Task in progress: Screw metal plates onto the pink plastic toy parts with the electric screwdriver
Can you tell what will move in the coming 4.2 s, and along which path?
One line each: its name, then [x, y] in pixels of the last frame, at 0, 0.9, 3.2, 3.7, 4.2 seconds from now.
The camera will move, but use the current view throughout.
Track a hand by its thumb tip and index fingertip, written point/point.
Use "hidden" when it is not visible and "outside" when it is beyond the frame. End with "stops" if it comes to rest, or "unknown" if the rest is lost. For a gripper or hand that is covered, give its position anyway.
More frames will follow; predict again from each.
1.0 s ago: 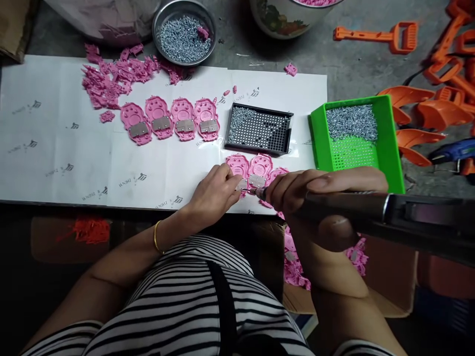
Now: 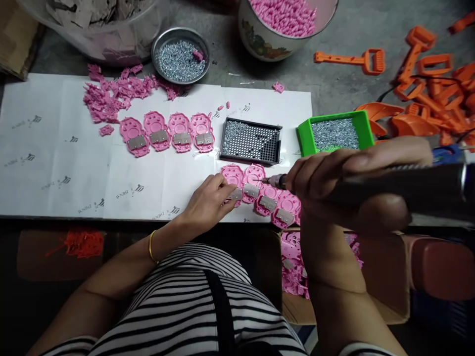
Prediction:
electric screwdriver: [375, 190] [383, 117] [307, 200] [316, 204] [346, 169]
left hand: [237, 200]/[235, 192] [205, 192]/[207, 183] [241, 199]/[234, 195] [240, 200]/[232, 195] [237, 199]/[235, 191]
right hand: [373, 200]/[349, 177] [371, 112]/[363, 105] [286, 217]/[277, 190] [271, 233]/[272, 213] [356, 182]/[335, 154]

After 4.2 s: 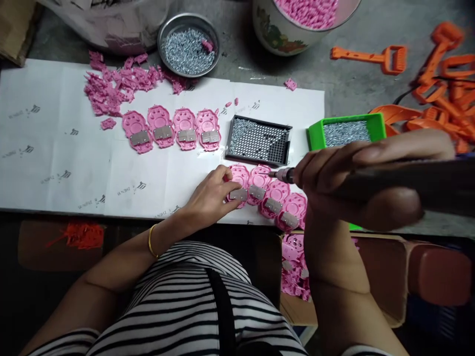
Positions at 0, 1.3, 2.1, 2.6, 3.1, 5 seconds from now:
left hand: [242, 200]/[240, 193] [240, 199]/[235, 192] [241, 202]/[235, 193] [244, 199]/[239, 187] [239, 202]/[236, 192] [251, 218]/[270, 199]
right hand: [391, 200]/[366, 166] [405, 184]/[354, 152] [288, 214]/[276, 187] [259, 215]/[263, 200] [305, 245]/[290, 219] [344, 249]/[352, 243]

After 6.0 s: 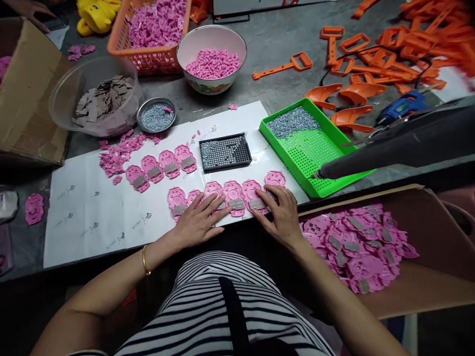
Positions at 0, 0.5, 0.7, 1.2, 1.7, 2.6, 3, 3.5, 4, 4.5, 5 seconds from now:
pink toy part with metal plate: [254, 196] [224, 203] [218, 199] stops
pink toy part with metal plate: [275, 183] [240, 188] [236, 191] stops
handful of small pink pieces: hidden hidden hidden hidden hidden hidden hidden hidden [167, 140] [174, 129] [175, 119]
left hand: [223, 229]/[230, 208] [196, 240]/[203, 217] [196, 244]/[203, 218] [165, 190]/[165, 171] [173, 194]/[175, 174] [160, 151]/[165, 149] [165, 150]/[171, 148] [166, 136]/[174, 138] [169, 133]/[169, 132] [176, 120]/[179, 117] [176, 117]/[175, 108]
right hand: [255, 208]/[258, 191] [228, 214]/[227, 199] [231, 210]/[230, 195] [179, 173]/[172, 162] [188, 171]/[178, 162] [196, 131]/[194, 133] [196, 138]/[193, 139] [192, 130]/[191, 131] [191, 52]/[197, 59] [205, 63]/[208, 63] [174, 124]/[170, 126]

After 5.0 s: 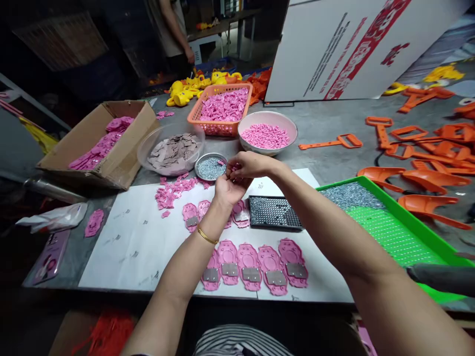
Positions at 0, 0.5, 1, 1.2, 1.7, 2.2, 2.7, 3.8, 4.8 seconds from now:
handful of small pink pieces: [235, 173] [235, 219] [249, 250] [257, 265] hidden hidden hidden [278, 273] [256, 265]
left hand: [235, 171]/[237, 165] [234, 208]/[242, 202] [247, 235]/[255, 234] [260, 241]/[262, 257] [299, 269]/[301, 269] [296, 287]/[303, 290] [292, 281]/[291, 279] [285, 251]/[301, 264] [263, 243]/[269, 258]
right hand: [234, 177]/[229, 178] [252, 208]/[246, 208] [268, 247]/[264, 247] [299, 257]/[296, 252] [305, 261]/[302, 256] [298, 249]/[298, 248] [292, 248]/[285, 249] [293, 243]/[290, 241] [268, 250]/[265, 250]

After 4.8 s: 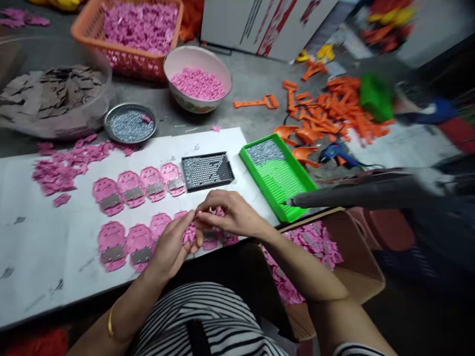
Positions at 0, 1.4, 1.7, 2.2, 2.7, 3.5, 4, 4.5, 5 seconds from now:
handful of small pink pieces: [190, 233] hidden hidden hidden hidden [180, 245] [177, 243] [182, 249] hidden
left hand: [197, 209]/[203, 222] [198, 243]/[207, 229] [199, 243]/[207, 228] [198, 242]/[206, 228] [209, 239]/[212, 230] [176, 225]/[194, 217] [176, 227]/[187, 220] [183, 233]/[196, 225] [184, 241]/[191, 223]
right hand: [199, 216]/[198, 216] [202, 209]/[200, 210] [202, 208]/[200, 209] [202, 210]/[197, 209] [200, 215]/[193, 200] [180, 233]/[182, 232] [182, 231]/[177, 228] [186, 237]/[189, 237] [179, 213]/[181, 211]

